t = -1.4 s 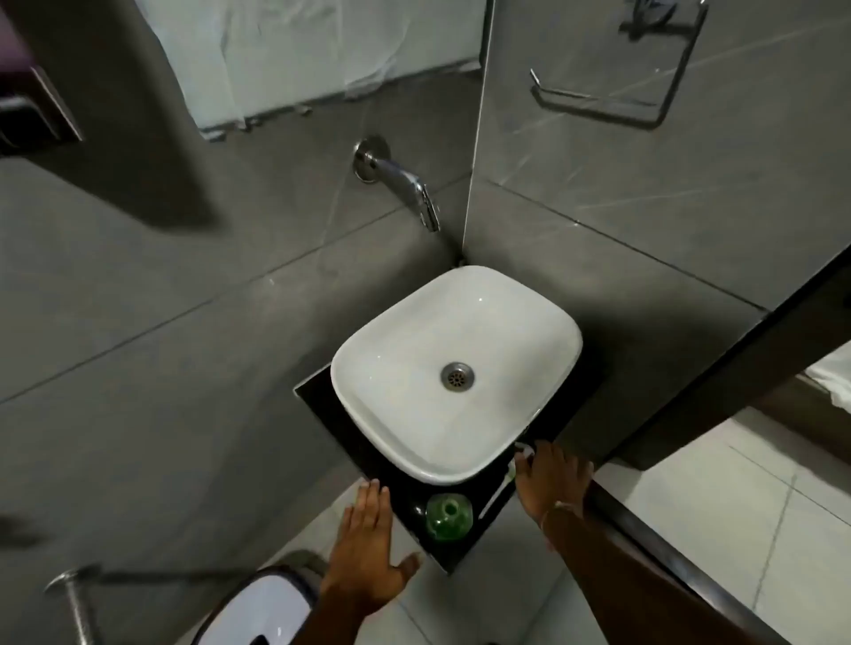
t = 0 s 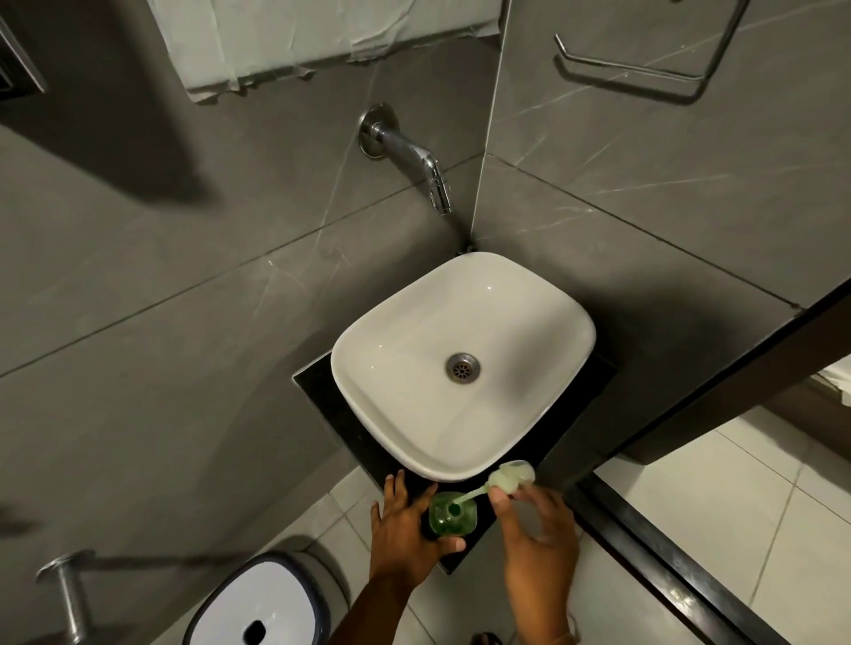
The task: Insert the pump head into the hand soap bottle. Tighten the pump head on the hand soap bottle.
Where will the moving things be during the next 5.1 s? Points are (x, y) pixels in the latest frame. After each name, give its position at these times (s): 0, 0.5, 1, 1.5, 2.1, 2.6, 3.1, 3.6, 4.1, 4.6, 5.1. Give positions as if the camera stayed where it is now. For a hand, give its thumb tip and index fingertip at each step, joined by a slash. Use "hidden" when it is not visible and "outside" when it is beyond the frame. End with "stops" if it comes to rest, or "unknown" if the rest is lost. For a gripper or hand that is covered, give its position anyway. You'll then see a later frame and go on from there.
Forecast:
white soap pump head with tube: (507, 479) (497, 497) (503, 494) (452, 501) (457, 502) (458, 507) (458, 515) (455, 515) (456, 507) (459, 511) (458, 515)
left hand: (465, 545)/(434, 479) (465, 544)/(433, 478) (464, 544)/(434, 479) (455, 535)/(437, 480) (450, 537)/(437, 476) (447, 537)/(436, 485) (447, 538)/(432, 482) (447, 540)/(432, 481) (458, 545)/(434, 481) stops
right hand: (489, 495)/(503, 492) (484, 510)/(502, 510) (490, 508)/(512, 504) (442, 527)/(461, 516) (429, 519)/(466, 520) (428, 523)/(463, 510) (431, 533)/(451, 496) (433, 534)/(457, 511) (432, 535)/(463, 506) (439, 536)/(448, 490) (449, 530)/(448, 497)

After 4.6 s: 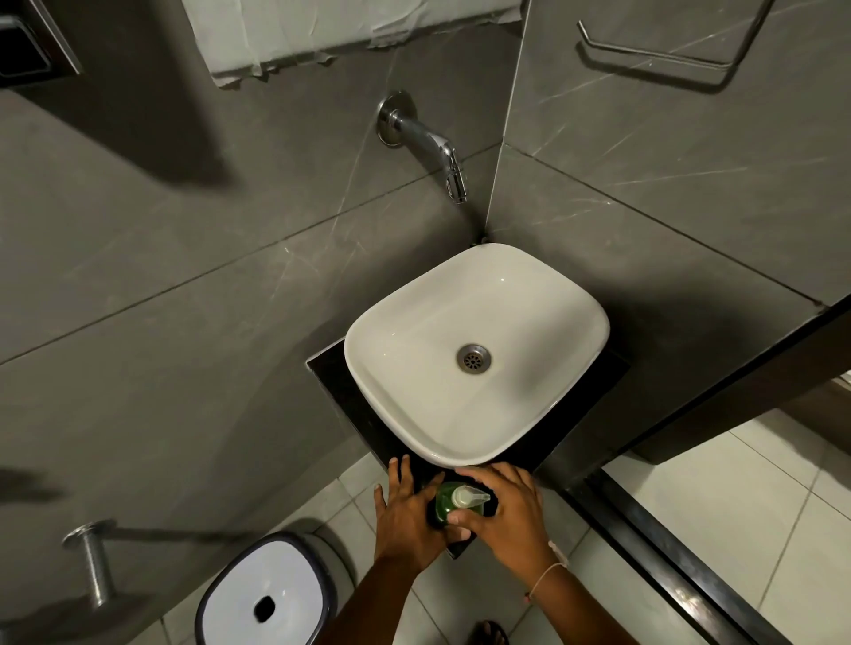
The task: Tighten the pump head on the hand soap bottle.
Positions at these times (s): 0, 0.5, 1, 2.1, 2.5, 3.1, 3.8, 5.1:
left hand: (463, 529)/(441, 467) (466, 530)/(443, 467) (462, 529)/(443, 471) (464, 526)/(449, 473) (465, 526)/(448, 476) (467, 532)/(450, 485) (468, 528)/(448, 478) (466, 527)/(449, 478)
right hand: (446, 519)/(456, 476) (456, 514)/(456, 483) (444, 519)/(468, 493) (444, 514)/(472, 495) (446, 511)/(459, 481) (468, 527)/(474, 483) (482, 487)/(461, 467) (461, 494)/(457, 476)

